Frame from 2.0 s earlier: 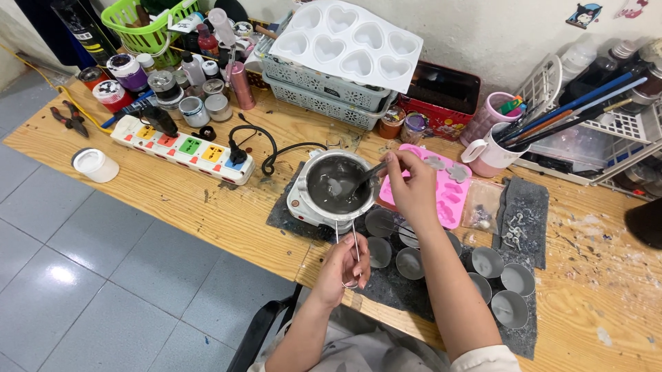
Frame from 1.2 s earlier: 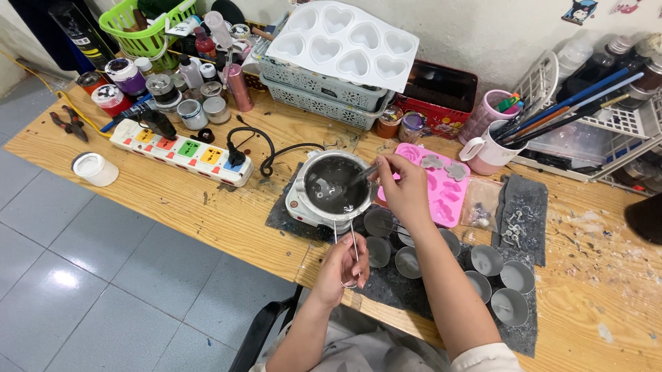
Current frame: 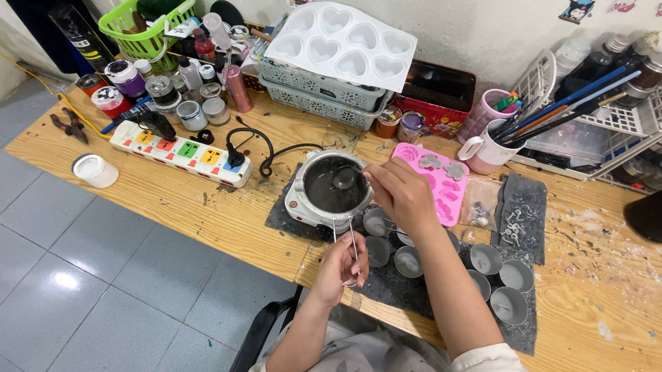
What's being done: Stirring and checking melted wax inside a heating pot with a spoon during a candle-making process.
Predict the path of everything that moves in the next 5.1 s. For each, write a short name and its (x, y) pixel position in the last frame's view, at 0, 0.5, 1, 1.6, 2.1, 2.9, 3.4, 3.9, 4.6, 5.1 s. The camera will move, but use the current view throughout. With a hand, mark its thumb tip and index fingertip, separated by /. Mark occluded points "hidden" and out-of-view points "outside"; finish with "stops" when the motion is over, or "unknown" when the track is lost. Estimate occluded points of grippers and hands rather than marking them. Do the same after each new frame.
metal spoon: (354, 177) (354, 174) (352, 186) (355, 176) (360, 171) (355, 181) (359, 189) (354, 178) (362, 178) (354, 181)
right hand: (368, 174)/(370, 169) (366, 181)/(367, 171) (372, 167)/(368, 170) (388, 158)/(383, 159) (395, 155)/(390, 154) (368, 177)/(371, 174) (370, 171)/(369, 170) (387, 159)/(380, 162) (382, 161)/(379, 162) (374, 170)/(371, 165)

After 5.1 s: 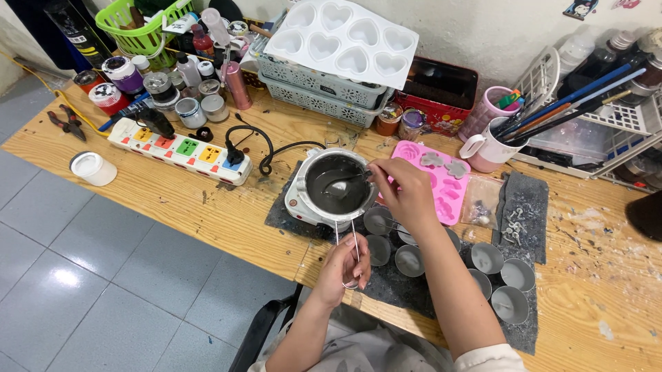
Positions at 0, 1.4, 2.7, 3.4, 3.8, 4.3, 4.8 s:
metal spoon: (354, 180) (351, 190) (354, 193) (352, 201) (353, 201) (356, 201) (359, 185)
right hand: (374, 169)/(371, 164) (379, 172)/(375, 175) (381, 188)/(378, 185) (367, 211)/(367, 205) (368, 212)/(367, 206) (369, 208)/(369, 204) (397, 164)/(392, 165)

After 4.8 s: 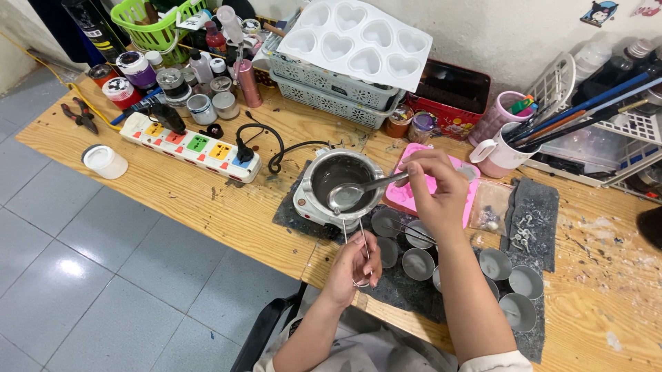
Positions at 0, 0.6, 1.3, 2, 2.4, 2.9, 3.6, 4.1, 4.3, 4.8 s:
metal spoon: (370, 186) (377, 182) (498, 187) (585, 245) (595, 241) (489, 203) (380, 191) stops
steel melting pot with wire handle: (343, 185) (343, 185) (344, 185) (358, 186) (355, 185) (357, 185) (353, 185) stops
gray cross-shaped wax piece: (442, 164) (442, 164) (442, 164) (442, 164) (442, 164) (442, 164) (442, 164) (426, 167) (418, 168) (384, 175)
right hand: (410, 166)/(404, 168) (428, 154)/(419, 155) (591, 184)/(576, 181) (648, 277)/(635, 269) (630, 267)/(626, 260) (550, 242)/(543, 231) (425, 171)/(419, 162) (447, 169)/(440, 159) (446, 166)/(444, 162) (408, 174)/(410, 159)

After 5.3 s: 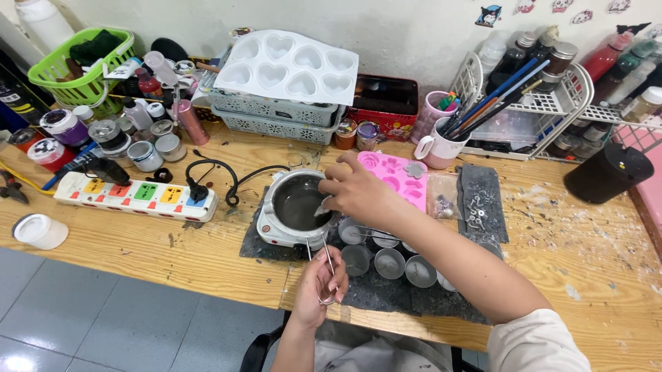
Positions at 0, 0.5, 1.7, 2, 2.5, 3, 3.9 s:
metal spoon: (336, 202) (336, 202) (326, 193) (334, 206) (325, 195) (326, 189) (329, 188)
gray cross-shaped wax piece: (323, 207) (312, 215) stops
right hand: (336, 209)/(327, 208) (343, 199)/(331, 195) (353, 187)/(349, 183) (348, 188)/(345, 192) (358, 176)/(347, 181) (349, 199)/(343, 189) (365, 174)/(356, 176)

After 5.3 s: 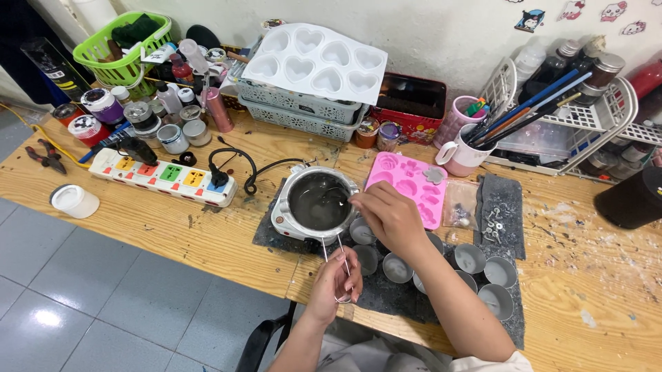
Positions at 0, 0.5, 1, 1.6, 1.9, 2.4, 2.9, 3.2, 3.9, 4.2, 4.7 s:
right hand: (354, 209)/(352, 200) (372, 184)/(362, 188) (370, 192)/(366, 190) (354, 206)/(354, 200) (357, 204)/(356, 198) (356, 205)/(356, 199) (360, 203)/(361, 196) (359, 199)/(355, 189) (357, 199)/(356, 191) (369, 187)/(362, 188) (372, 189)/(366, 184)

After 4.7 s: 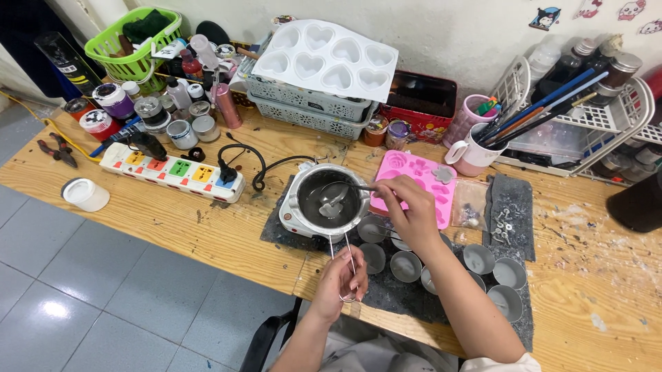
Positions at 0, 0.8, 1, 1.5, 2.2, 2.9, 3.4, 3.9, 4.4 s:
metal spoon: (351, 189) (355, 203) (354, 196) (355, 194) (349, 185) (346, 198) (352, 183) (356, 201) (349, 196)

